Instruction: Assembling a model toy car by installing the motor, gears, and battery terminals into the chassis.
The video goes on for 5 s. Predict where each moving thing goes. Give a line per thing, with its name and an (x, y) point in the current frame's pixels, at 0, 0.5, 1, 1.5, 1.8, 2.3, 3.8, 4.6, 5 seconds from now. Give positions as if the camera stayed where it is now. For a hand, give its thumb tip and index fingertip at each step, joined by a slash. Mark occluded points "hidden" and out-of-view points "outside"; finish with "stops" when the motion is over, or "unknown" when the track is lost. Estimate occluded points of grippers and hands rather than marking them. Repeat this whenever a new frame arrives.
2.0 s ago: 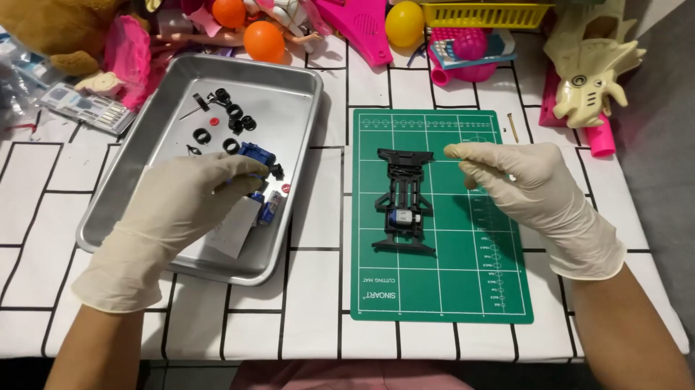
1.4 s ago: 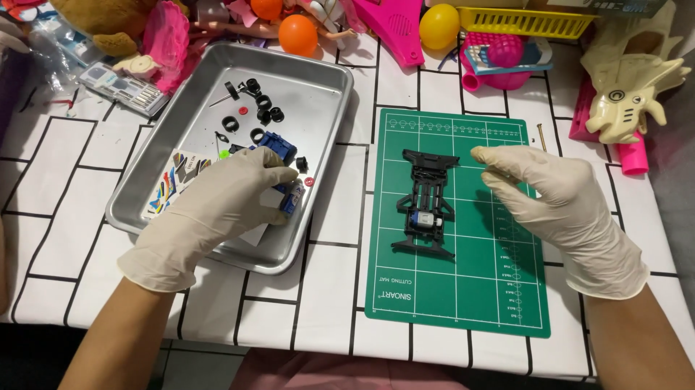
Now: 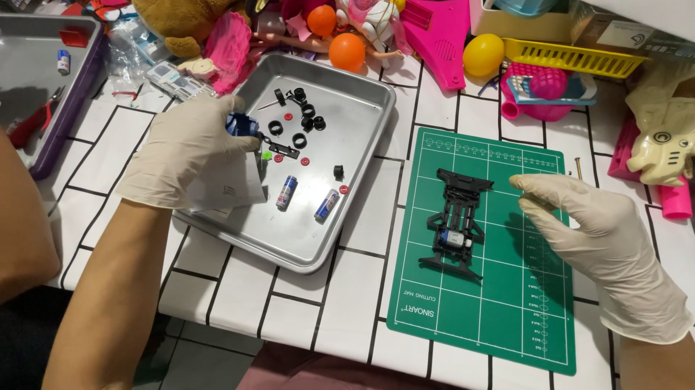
blue toy car body shell: (241, 126) (244, 129) (248, 132) (254, 138) stops
white paper card: (228, 186) (255, 179) stops
flat black plastic cover piece: (282, 148) (282, 148) (293, 147) (439, 167) (486, 186) (480, 179) (465, 183) stops
left hand: (259, 145)/(244, 115) (277, 148)/(288, 132) (286, 139)/(287, 143) (435, 161)/(441, 152) (482, 182)/(483, 172) (451, 173)/(459, 153) (435, 198)/(452, 175) (435, 200)/(451, 178) (441, 204)/(454, 180)
right hand: (523, 207)/(518, 184) (521, 207)/(516, 186) (524, 202)/(521, 184) (495, 206)/(505, 183) (478, 215)/(488, 196) (484, 194)/(493, 181) (472, 197)/(475, 190) stops

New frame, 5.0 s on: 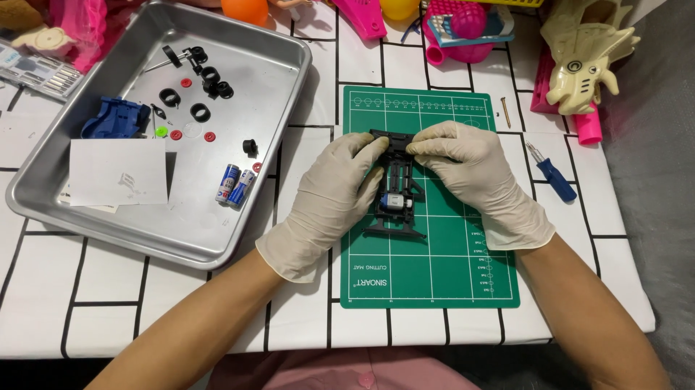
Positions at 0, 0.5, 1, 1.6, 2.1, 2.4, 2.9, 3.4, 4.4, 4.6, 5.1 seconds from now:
left hand: (379, 167)/(388, 139) (372, 164)/(392, 140) (371, 166)/(391, 142) (369, 165)/(389, 142) (360, 161)/(382, 139) (367, 161)/(382, 138) (372, 159)/(378, 144) (373, 161)/(376, 148) (376, 161)/(379, 147) (377, 158)/(383, 137) (373, 140)/(386, 112)
right hand: (412, 155)/(408, 149) (415, 156)/(410, 151) (412, 157)/(409, 157) (411, 155)/(409, 156) (421, 159)/(416, 140) (416, 164)/(414, 129) (403, 164)/(403, 141) (394, 173)/(394, 144) (422, 148)/(414, 129) (432, 141)/(429, 121) (442, 141)/(436, 115)

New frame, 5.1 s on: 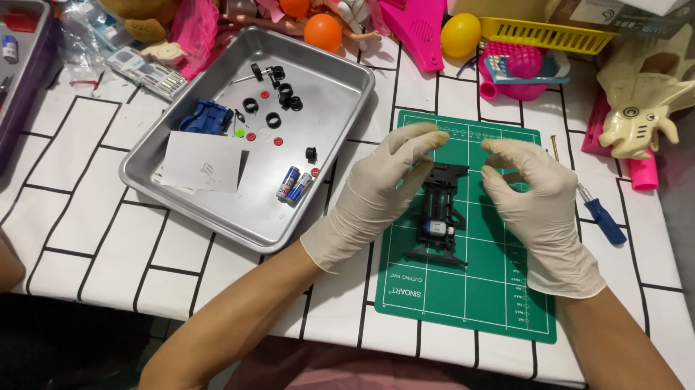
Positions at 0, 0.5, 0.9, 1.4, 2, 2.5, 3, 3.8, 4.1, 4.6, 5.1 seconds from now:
thin metal axle: (245, 79) (245, 79) (245, 79) (247, 76) (353, 122) (471, 172) (480, 168) (485, 168) (476, 189) (466, 196) (459, 203)
black plastic wheel hub: (286, 101) (286, 101) (286, 101) (286, 101) (286, 101) (286, 101) (286, 101) (369, 123) (440, 183) (447, 195) (444, 201)
left hand: (424, 159)/(442, 134) (285, 55)/(285, 48) (227, 71)/(215, 20) (230, 63)/(226, 29) (396, 113)/(440, 96) (435, 156)/(444, 144) (274, 104)/(272, 101) (368, 134)/(367, 115) (437, 200)/(438, 174) (449, 204)/(454, 177) (446, 209)/(452, 186)
right hand: (488, 168)/(486, 143) (488, 168)/(496, 145) (495, 167)/(500, 143) (496, 167)/(501, 146) (460, 199)/(470, 171) (480, 184)/(480, 176) (483, 177)/(486, 170) (488, 175)/(489, 171) (481, 190)/(481, 187) (481, 200)/(472, 199) (477, 207)/(463, 208)

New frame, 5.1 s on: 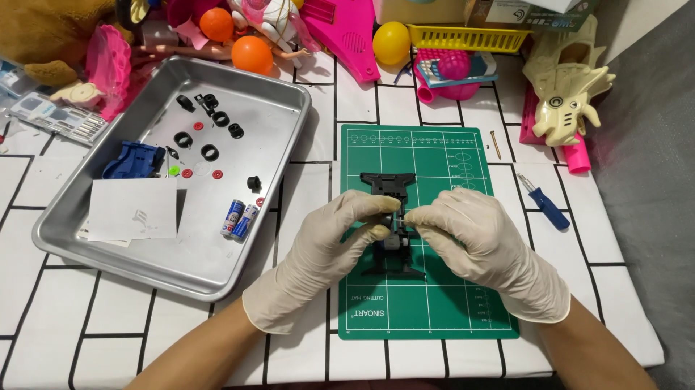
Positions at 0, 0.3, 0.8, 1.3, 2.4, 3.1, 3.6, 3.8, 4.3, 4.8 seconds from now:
left hand: (390, 226)/(391, 203) (388, 227)/(391, 206) (386, 224)/(387, 207) (389, 230)/(393, 208) (389, 231)/(392, 207) (385, 232)/(387, 213) (392, 235)/(395, 208) (390, 231)/(393, 208) (392, 242)/(394, 213) (389, 242)/(392, 214)
right hand: (419, 220)/(406, 222) (416, 220)/(404, 225) (414, 220)/(403, 226) (413, 224)/(403, 230) (407, 227)/(397, 226) (407, 229)/(395, 229) (414, 230)/(401, 230) (411, 235)/(400, 240) (406, 228)/(392, 228) (413, 228)/(395, 227)

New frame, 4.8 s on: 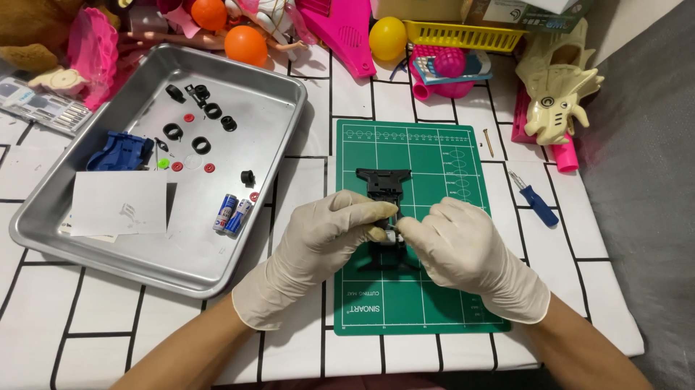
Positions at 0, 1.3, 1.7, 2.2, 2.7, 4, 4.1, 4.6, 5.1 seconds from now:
black plastic wheel hub: (386, 223) (384, 227) (386, 226) (384, 229) hidden (391, 236) (390, 236) (393, 244) (390, 238)
left hand: (386, 236)/(389, 208) (388, 236)/(389, 213) (390, 238)/(388, 214) (389, 235)/(392, 213) (386, 233)/(390, 208) (398, 246)/(399, 223) (394, 245)/(395, 218) (396, 257)/(398, 220) (393, 245)/(395, 215)
right hand: (410, 223)/(392, 222) (404, 232)/(392, 230) (406, 224)/(387, 224) (405, 232)/(393, 234) (400, 236)/(388, 233) (400, 237)/(393, 246) (401, 237)/(396, 252) (402, 240)/(392, 244) (400, 230)/(392, 223)

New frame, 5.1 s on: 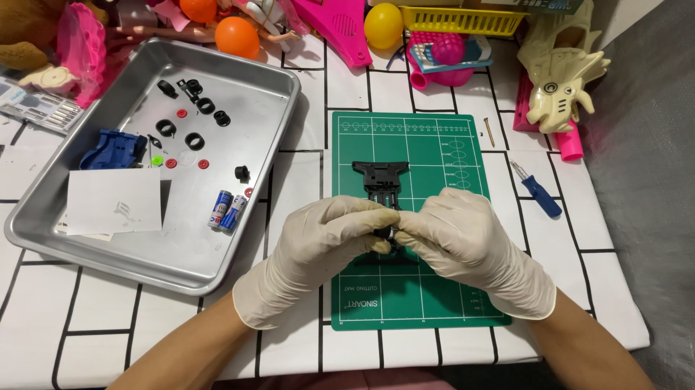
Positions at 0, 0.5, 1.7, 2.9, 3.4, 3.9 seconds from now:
black plastic wheel hub: (386, 232) (389, 242) (412, 208) (405, 200) (399, 206) (400, 212)
black rubber tire: (194, 141) (194, 141) (196, 140) (388, 195) (391, 204) (395, 213)
left hand: (389, 240)/(390, 209) (394, 236)/(387, 207) (195, 143)/(204, 120) (398, 206)/(400, 174) (400, 218)/(399, 188) (400, 227)/(399, 193)
right hand: (396, 224)/(388, 217) (398, 237)/(393, 251) (414, 212)/(408, 206) (412, 208)/(406, 208) (406, 207)/(399, 209) (407, 211)/(401, 215)

